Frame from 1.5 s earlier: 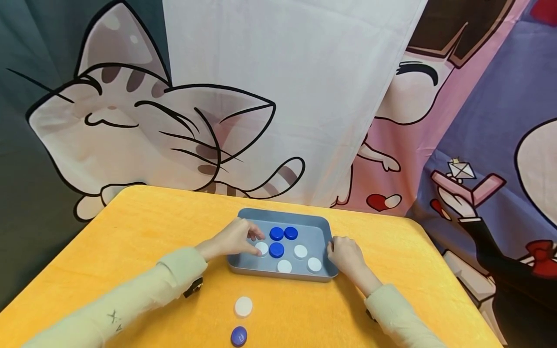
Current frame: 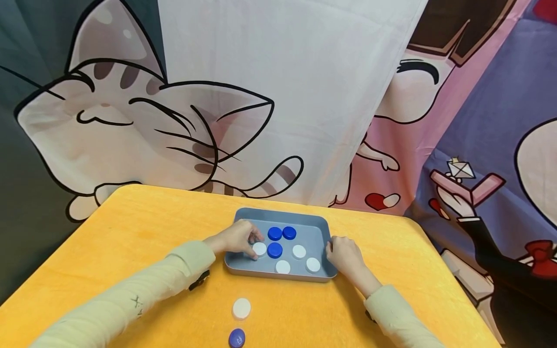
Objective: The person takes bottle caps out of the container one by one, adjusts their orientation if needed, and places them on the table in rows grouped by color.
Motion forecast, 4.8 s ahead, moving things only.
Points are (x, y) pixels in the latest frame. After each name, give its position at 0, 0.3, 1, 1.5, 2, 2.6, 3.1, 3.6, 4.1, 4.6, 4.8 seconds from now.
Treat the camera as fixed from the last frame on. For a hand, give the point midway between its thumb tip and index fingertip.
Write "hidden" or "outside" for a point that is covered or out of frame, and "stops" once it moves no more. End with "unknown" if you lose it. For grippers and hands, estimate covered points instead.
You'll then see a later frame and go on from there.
white bottle cap: (259, 248) (260, 249) (259, 249) (259, 247) (260, 246) (260, 252) (264, 266) (266, 284) (267, 298) (264, 306) (263, 307)
left hand: (260, 252) (259, 252) (261, 252) (260, 250) (261, 249) (261, 256) (265, 270) (267, 288) (267, 302) (265, 311) (265, 313)

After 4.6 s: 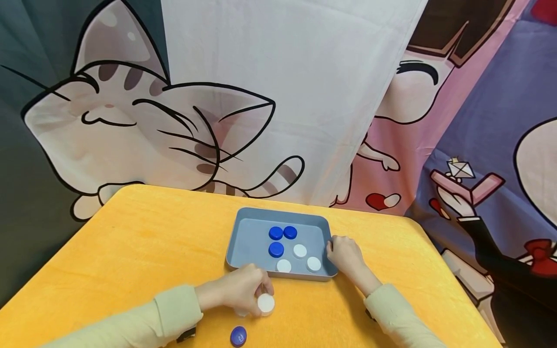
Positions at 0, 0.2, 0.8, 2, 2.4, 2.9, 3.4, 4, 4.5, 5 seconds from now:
left hand: (267, 309) (267, 311) (265, 313) (268, 300) (273, 286) (278, 267) (280, 251) (279, 242) (279, 245) (278, 249)

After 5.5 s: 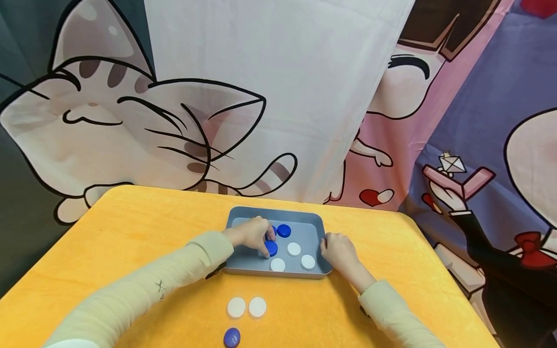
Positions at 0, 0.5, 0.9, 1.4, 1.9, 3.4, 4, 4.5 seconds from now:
large blue bottle cap: (271, 248) (271, 248) (271, 248) (272, 247) (270, 248) (272, 267) (267, 289) (260, 302)
left hand: (272, 251) (273, 250) (274, 250) (274, 249) (272, 251) (274, 271) (270, 293) (263, 309)

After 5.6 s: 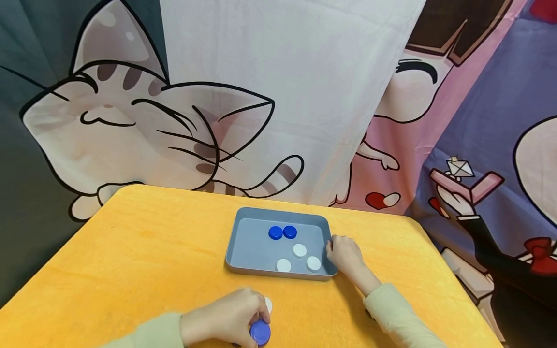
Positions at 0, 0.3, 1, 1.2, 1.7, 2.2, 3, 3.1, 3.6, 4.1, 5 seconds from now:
left hand: (265, 341) (267, 344) (268, 346) (270, 346) (270, 344) (271, 322) (283, 284) (283, 279) (281, 265) (281, 260) (282, 265)

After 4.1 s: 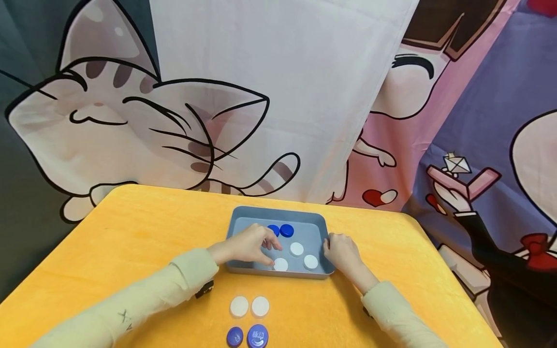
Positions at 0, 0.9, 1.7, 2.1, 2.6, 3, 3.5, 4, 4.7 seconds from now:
white bottle cap: (281, 264) (281, 264) (281, 264) (281, 264) (281, 261) (281, 256) (283, 262) (287, 276) (283, 308)
left hand: (277, 259) (278, 264) (282, 265) (283, 267) (282, 265) (283, 262) (286, 266) (290, 282) (285, 314)

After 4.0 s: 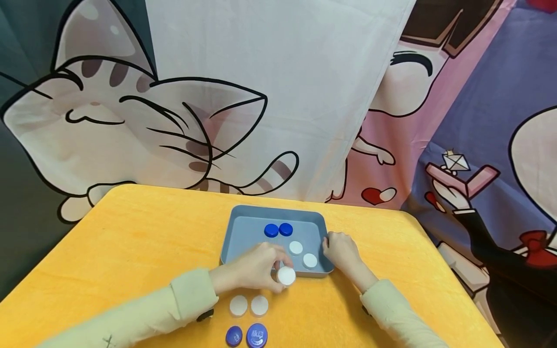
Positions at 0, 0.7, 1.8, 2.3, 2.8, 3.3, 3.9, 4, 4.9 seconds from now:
white bottle cap: (286, 276) (282, 307) (280, 311) stops
left hand: (289, 281) (284, 313) (282, 318) (285, 316) (288, 299) (287, 276) (284, 262) (282, 260) (279, 250)

